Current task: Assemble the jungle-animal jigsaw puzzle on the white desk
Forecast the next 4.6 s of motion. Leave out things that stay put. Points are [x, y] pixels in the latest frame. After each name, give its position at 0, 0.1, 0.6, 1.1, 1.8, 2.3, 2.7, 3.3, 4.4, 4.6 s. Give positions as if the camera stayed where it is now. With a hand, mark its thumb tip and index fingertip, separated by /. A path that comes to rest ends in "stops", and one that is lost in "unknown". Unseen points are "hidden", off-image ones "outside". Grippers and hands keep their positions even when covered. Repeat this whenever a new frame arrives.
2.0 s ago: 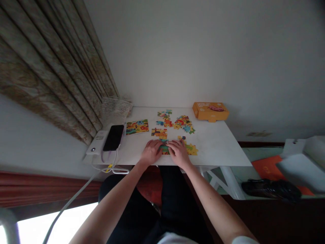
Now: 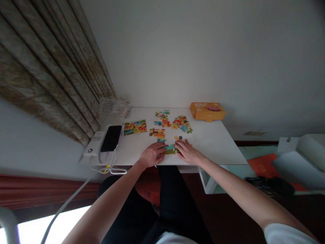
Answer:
left hand: [164, 155]/[168, 150] [164, 155]/[168, 151] [164, 155]/[168, 151] [164, 156]/[168, 150] [165, 155]/[168, 150] [164, 155]/[169, 151] [164, 155]/[168, 151] [164, 155]/[168, 151] [170, 151]/[173, 146] [171, 155]/[174, 151]
right hand: [178, 154]/[173, 146] [177, 154]/[173, 147] [177, 153]/[174, 147] [177, 152]/[174, 148] [178, 155]/[175, 148] [180, 155]/[175, 150] [178, 155]/[175, 150] [175, 154]/[174, 149] [179, 154]/[174, 153] [179, 153]/[175, 153]

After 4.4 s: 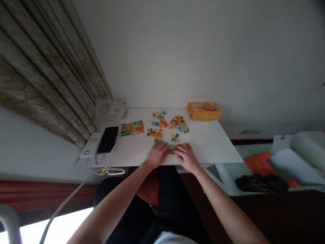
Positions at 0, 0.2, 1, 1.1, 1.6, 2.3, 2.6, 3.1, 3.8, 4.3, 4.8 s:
right hand: [176, 154]/[172, 153] [176, 154]/[172, 153] [179, 143]/[175, 142] [178, 140]/[175, 136] [177, 140]/[178, 133] [175, 142]/[175, 138] [175, 142]/[175, 138] [180, 137]/[179, 138] [186, 152]/[186, 146] [184, 153]/[185, 149] [183, 154]/[180, 152]

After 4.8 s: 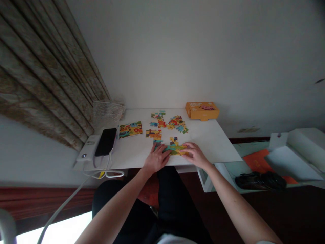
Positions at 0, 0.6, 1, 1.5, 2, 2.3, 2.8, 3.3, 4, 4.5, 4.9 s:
rainbow puzzle piece: hidden hidden hidden [154, 116] [154, 116] [154, 116] [154, 115] [155, 115] [155, 121] [156, 129] [156, 130]
left hand: [168, 156]/[171, 151] [169, 157]/[172, 152] [168, 157]/[172, 150] [159, 148]/[158, 141] stops
right hand: [183, 155]/[179, 153] [183, 154]/[179, 151] [183, 154]/[179, 151] [181, 144]/[179, 143] [161, 120]/[159, 119] [158, 119]/[156, 115] [155, 118]/[153, 113] [157, 118]/[157, 115] [156, 124]/[156, 119] [159, 133]/[157, 130] [157, 131]/[155, 130]

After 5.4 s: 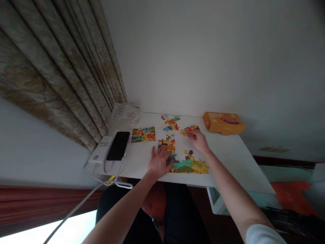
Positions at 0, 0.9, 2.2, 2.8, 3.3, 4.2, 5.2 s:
white puzzle piece with turquoise cloud: hidden [166, 116] [168, 115] [185, 124] [178, 131] stops
left hand: [171, 161]/[172, 154] [170, 160]/[171, 152] [164, 119]/[162, 113] [180, 129]/[178, 126] [170, 133]/[171, 133] [172, 135]/[172, 133] [167, 129]/[164, 122]
right hand: [187, 134]/[186, 134] [186, 127]/[185, 129] [184, 130]/[183, 131] [183, 128]/[183, 126] [178, 135]/[176, 132] [178, 136]/[176, 135] [196, 144]/[198, 138]

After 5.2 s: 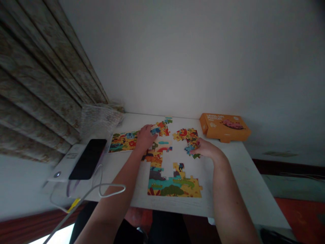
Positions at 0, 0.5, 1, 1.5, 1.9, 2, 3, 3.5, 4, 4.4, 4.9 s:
blue elephant head puzzle piece: [156, 131] [155, 130] [154, 130] [159, 129] [164, 133] [165, 134] [176, 148] stops
blue and yellow elephant body puzzle piece: [191, 148] [187, 139] [187, 136] [189, 130] [191, 131] [191, 132] hidden hidden [190, 135] stops
dark green foliage puzzle piece: [196, 155] [190, 146] [188, 144] [189, 140] [192, 139] stops
left hand: [155, 134]/[153, 126] [155, 133]/[152, 127] [154, 132]/[151, 127] [158, 133]/[156, 126] [163, 136]/[163, 128] [163, 137]/[163, 128] [166, 144]/[163, 145] [165, 146]/[163, 146] [165, 145]/[162, 145] [165, 141]/[163, 142] [167, 137]/[167, 138]
right hand: [190, 153]/[193, 146] [188, 146]/[194, 145] [183, 139]/[188, 132] [186, 133]/[190, 126] [192, 130]/[194, 125] [190, 131]/[192, 126] [177, 145]/[177, 142] [177, 144]/[177, 142] [188, 136]/[190, 130] [187, 138]/[190, 128] [187, 135]/[188, 129]

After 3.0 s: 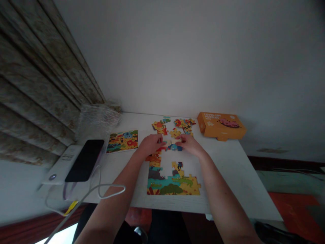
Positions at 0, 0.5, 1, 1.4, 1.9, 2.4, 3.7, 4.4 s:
blue and yellow elephant body puzzle piece: hidden hidden [188, 134] [188, 134] [186, 136] [174, 137] [174, 151] [171, 151]
left hand: [164, 143]/[161, 144] [164, 146]/[161, 145] [164, 144]/[160, 144] [163, 140]/[161, 142] [165, 136]/[165, 137] [170, 136]/[168, 139] [170, 146]/[170, 144] [164, 138]/[165, 140]
right hand: [176, 144]/[175, 141] [175, 143]/[175, 141] [186, 135]/[188, 129] stops

